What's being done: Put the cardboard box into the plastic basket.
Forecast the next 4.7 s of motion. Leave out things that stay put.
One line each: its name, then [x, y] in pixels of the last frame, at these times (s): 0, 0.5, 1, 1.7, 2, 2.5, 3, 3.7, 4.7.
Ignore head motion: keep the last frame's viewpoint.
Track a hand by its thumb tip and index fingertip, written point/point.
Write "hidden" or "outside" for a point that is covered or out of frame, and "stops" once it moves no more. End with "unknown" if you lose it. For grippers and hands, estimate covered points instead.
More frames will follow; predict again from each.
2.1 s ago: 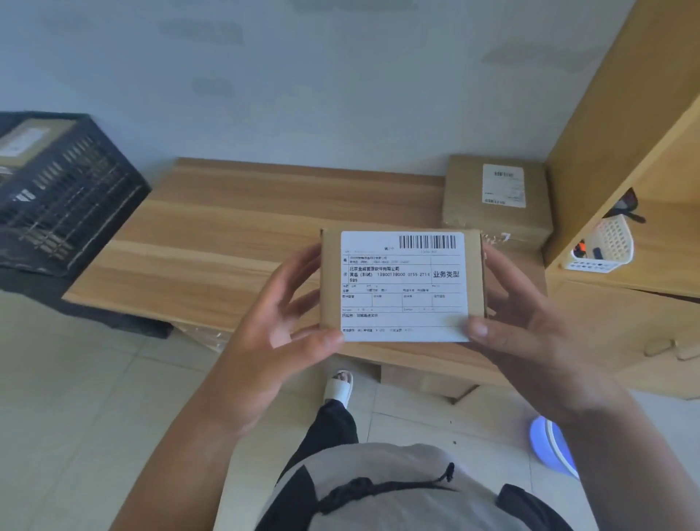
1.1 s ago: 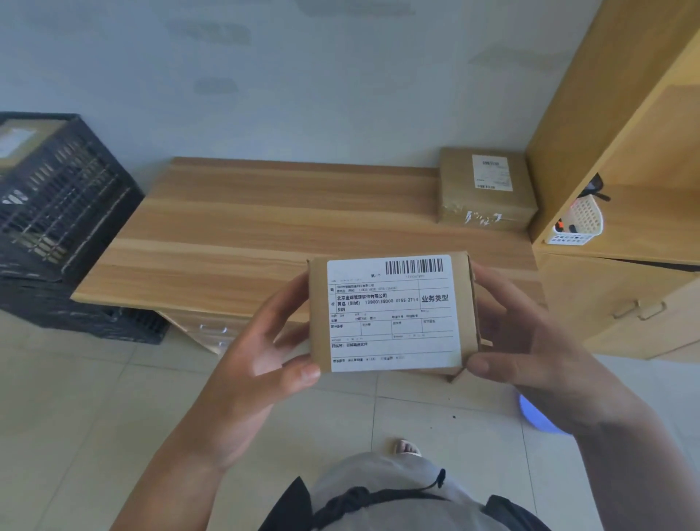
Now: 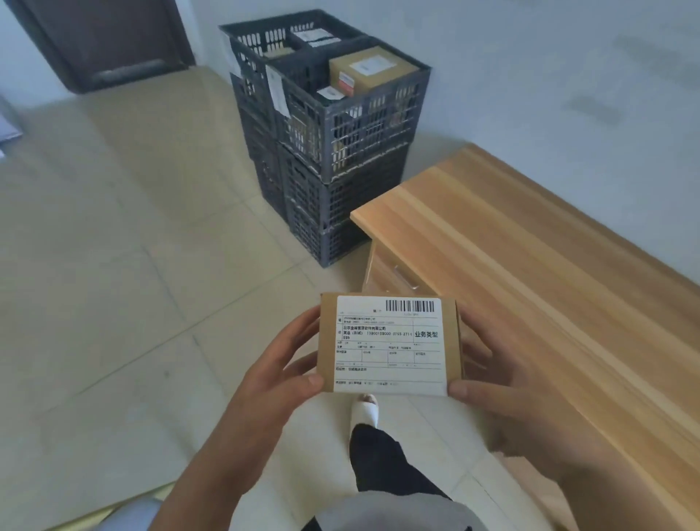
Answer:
small cardboard box with label: [389, 345] [269, 147] [192, 74] [249, 19] [274, 3] [303, 31] [319, 104] [320, 109] [307, 51]
left hand: [327, 384]/[330, 309] [229, 176]/[223, 147] [167, 96]/[166, 76] [229, 13]/[237, 15] [258, 17]/[270, 1] [291, 41]/[314, 24] [299, 66]/[310, 67] [298, 68]/[308, 70] [307, 78]/[311, 75]
right hand: [450, 396]/[443, 302] [310, 166]/[301, 140] [226, 90]/[226, 76] [274, 41]/[278, 41] [286, 5]/[297, 15] [303, 48]/[328, 45] [322, 115]/[335, 108] [320, 121]/[339, 112] [305, 84]/[308, 83]

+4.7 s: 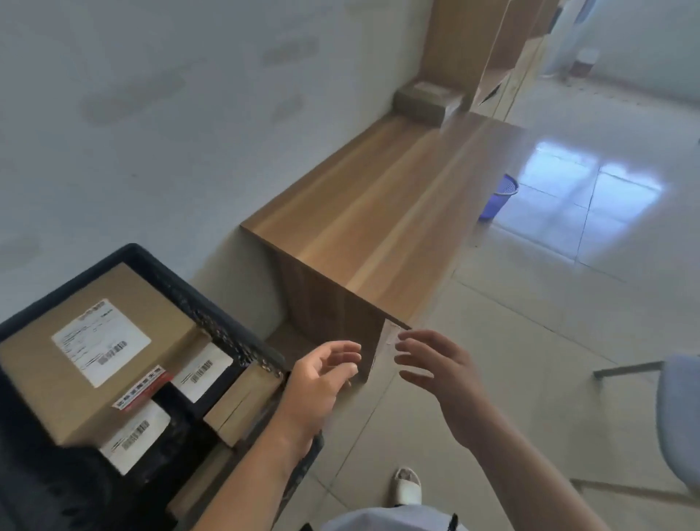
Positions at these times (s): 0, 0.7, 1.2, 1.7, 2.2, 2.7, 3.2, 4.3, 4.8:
large flat square cardboard box with torn tape: [428, 101] [428, 101] [428, 101] [428, 101] [428, 101] [428, 101] [428, 99] [457, 67] [475, 80]
left hand: [349, 367]/[361, 351] [493, 253]/[500, 245] [547, 164]/[552, 160] [533, 130]/[536, 126] [493, 113]/[485, 118] [449, 102]/[439, 125] [441, 98]/[433, 125] [484, 70]/[474, 89] [519, 81]/[504, 100]
right hand: [406, 344]/[398, 342] [558, 236]/[548, 234] [603, 176]/[595, 175] [583, 124]/[576, 125] [546, 99]/[541, 100] [526, 97]/[522, 98] [510, 94]/[507, 95] [507, 64]/[491, 87] [506, 80]/[493, 90]

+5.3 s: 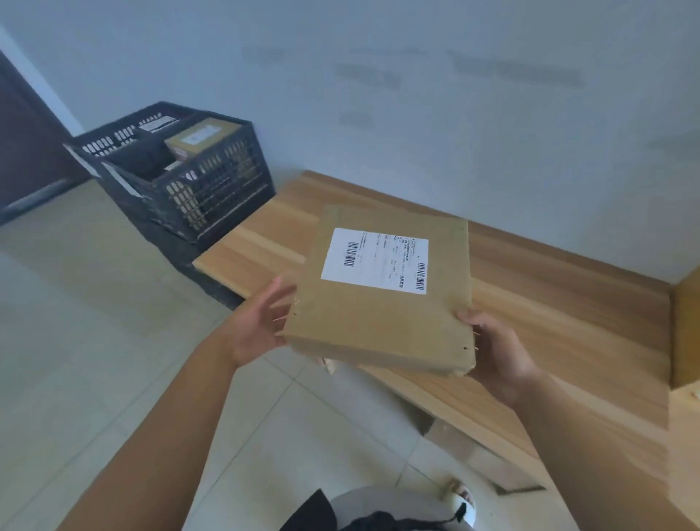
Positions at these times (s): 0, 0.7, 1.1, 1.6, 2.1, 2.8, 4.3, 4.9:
large flat square cardboard box with torn tape: [383, 285] [122, 355] [132, 349] [140, 343] [173, 337] [197, 354] [6, 366] outside
left hand: [287, 277]/[302, 289] [91, 403]/[102, 405] [83, 428]/[109, 405] [10, 456]/[48, 382] [80, 437]/[93, 379] [134, 457]/[114, 406] outside outside
right hand: [453, 316]/[440, 321] [192, 372]/[245, 347] [168, 383]/[209, 342] [221, 367]/[228, 316] [255, 334]/[252, 300] [283, 331]/[266, 309] [79, 343]/[92, 318] [42, 254]/[65, 247]

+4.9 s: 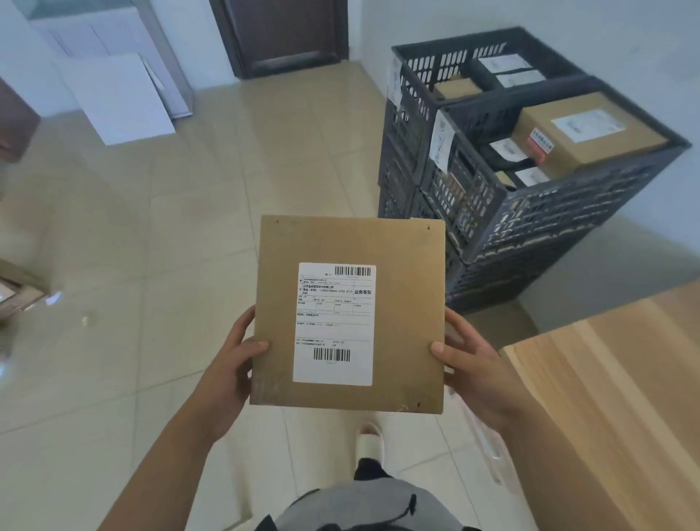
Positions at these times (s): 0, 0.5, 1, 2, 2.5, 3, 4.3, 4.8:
small cardboard box with label: [504, 178] [504, 178] [504, 178] [504, 178] [504, 178] [501, 192] [614, 104] [611, 63]
large flat square cardboard box with torn tape: [350, 313] [347, 175] [392, 134] [577, 114] [624, 147] [620, 180] [591, 158] [587, 135]
left hand: [270, 346]/[270, 308] [287, 181]/[300, 173] [344, 119]/[361, 124] [507, 80]/[515, 91] [512, 136]/[524, 137] [481, 183]/[518, 186] [593, 86]/[633, 82] [606, 37]/[620, 54]
right hand: [429, 345]/[429, 307] [394, 202]/[405, 187] [413, 152]/[435, 165] [599, 143]/[600, 153] [623, 176]/[623, 180] [606, 195]/[600, 210] [573, 179]/[569, 178] [576, 153]/[582, 166]

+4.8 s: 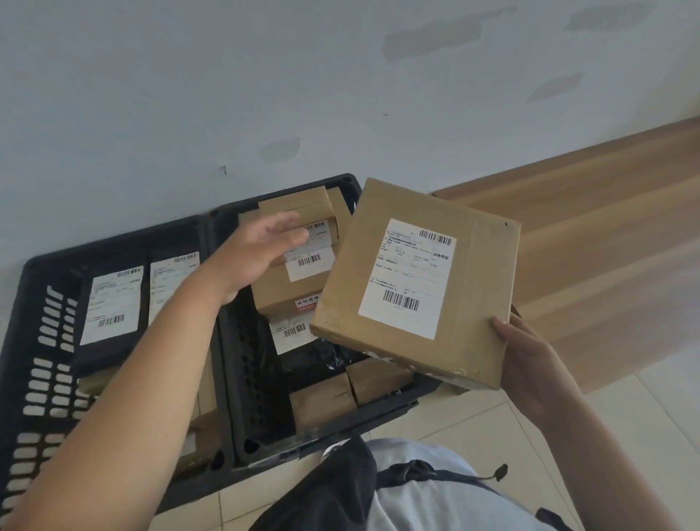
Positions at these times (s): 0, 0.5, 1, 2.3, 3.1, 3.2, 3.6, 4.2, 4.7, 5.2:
small cardboard box with label: [300, 218] [300, 218] [300, 218] [300, 218] [307, 266] [310, 292] [321, 321] [328, 325] [327, 321] [329, 319]
large flat square cardboard box with torn tape: [419, 282] [338, 305] [335, 354] [346, 380] stops
left hand: [315, 231]/[305, 212] [272, 365]/[259, 316] [282, 408]/[279, 378] [272, 306]/[243, 271] [296, 296]/[284, 238] [297, 324]/[284, 266] [301, 333]/[298, 307] [290, 329]/[281, 312] [302, 347]/[297, 333] [290, 315]/[291, 316]
right hand: [493, 318]/[477, 304] [426, 294]/[401, 275] [420, 313]/[385, 325] [411, 337]/[405, 309] [405, 271]/[399, 256] [385, 266]/[380, 254] [353, 304]/[347, 304] [367, 294]/[367, 294] [358, 319]/[357, 313] [356, 296]/[354, 302]

